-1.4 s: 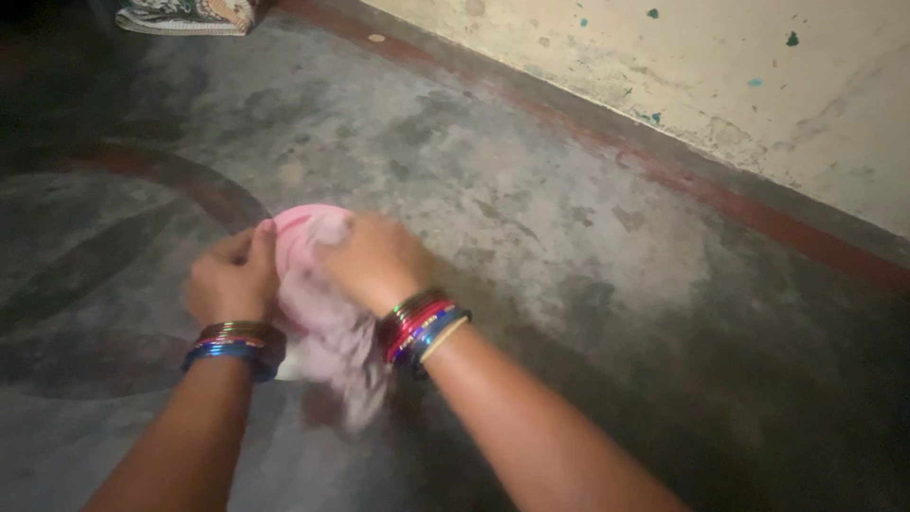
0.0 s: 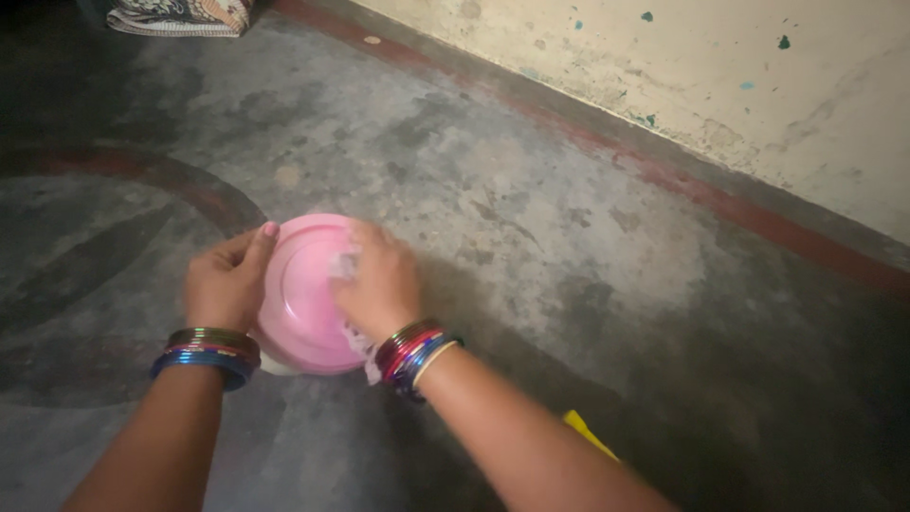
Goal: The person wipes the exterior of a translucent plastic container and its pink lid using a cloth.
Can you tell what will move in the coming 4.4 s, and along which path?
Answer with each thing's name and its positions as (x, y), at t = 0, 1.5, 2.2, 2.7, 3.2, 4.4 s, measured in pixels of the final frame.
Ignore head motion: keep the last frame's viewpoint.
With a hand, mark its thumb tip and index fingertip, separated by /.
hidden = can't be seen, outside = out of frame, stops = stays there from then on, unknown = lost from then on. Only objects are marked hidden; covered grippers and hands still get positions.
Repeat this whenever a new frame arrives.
round pink plastic lid: (321, 293) (337, 306) (333, 308) (332, 308) (315, 308) (327, 303)
pale mauve cloth: (355, 306) (329, 323) (325, 312) (326, 311) (365, 314) (335, 349)
right hand: (334, 276)/(348, 225) (299, 292)/(294, 243) (299, 283)/(300, 263) (301, 285)/(295, 265) (338, 248)/(368, 240) (281, 339)/(296, 321)

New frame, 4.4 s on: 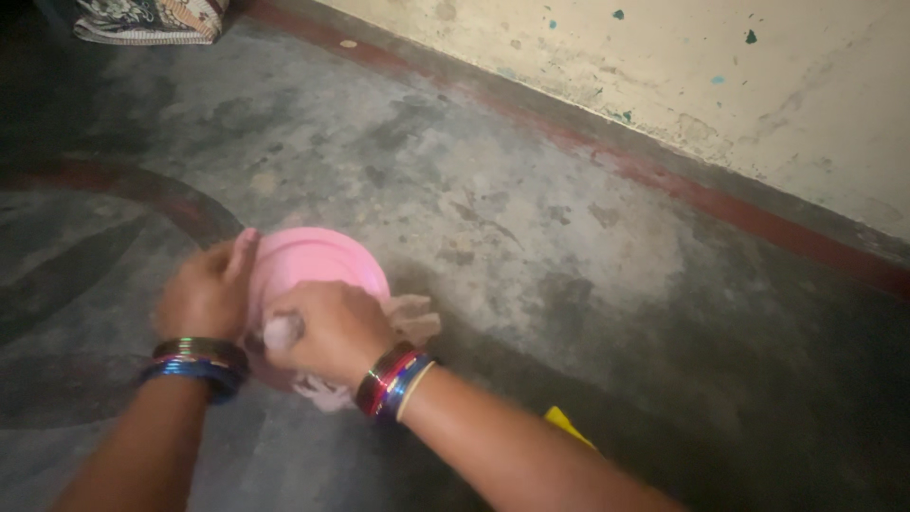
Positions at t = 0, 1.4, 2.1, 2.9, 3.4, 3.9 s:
pale mauve cloth: (318, 356) (306, 336) (341, 312) (297, 308) (293, 328) (294, 301)
left hand: (249, 237)/(240, 250) (270, 244)/(257, 252) (267, 243)/(259, 245) (261, 233)/(247, 239) (261, 244)/(247, 245) (243, 240)/(229, 240)
right hand: (263, 347)/(277, 328) (265, 321)/(275, 308) (315, 283)/(335, 271) (322, 312)/(280, 270) (293, 349)/(277, 301) (282, 316)/(284, 277)

